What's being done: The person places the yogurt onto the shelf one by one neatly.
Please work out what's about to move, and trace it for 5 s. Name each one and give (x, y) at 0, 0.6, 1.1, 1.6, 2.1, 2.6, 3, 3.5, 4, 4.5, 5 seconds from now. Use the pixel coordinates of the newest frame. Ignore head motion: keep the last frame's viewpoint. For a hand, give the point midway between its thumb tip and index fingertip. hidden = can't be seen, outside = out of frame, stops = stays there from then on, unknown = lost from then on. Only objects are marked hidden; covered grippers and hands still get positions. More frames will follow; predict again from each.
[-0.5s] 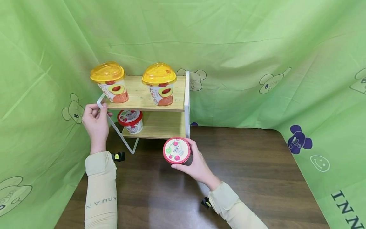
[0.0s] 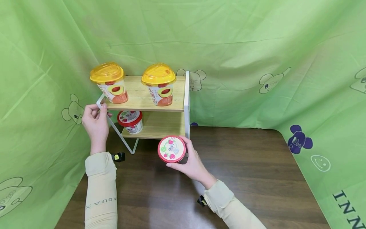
red-lidded yogurt cup: (172, 149) (168, 144) (165, 139) (165, 131) (164, 126) (163, 123) stops
right hand: (177, 151) (173, 146) (171, 139) (171, 131) (171, 126) (169, 121) (168, 119) (167, 118) (168, 119) stops

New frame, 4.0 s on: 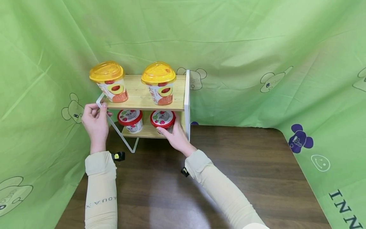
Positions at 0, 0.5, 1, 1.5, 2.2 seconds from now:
right hand: (169, 118) (170, 117) (170, 119) (172, 125) unknown

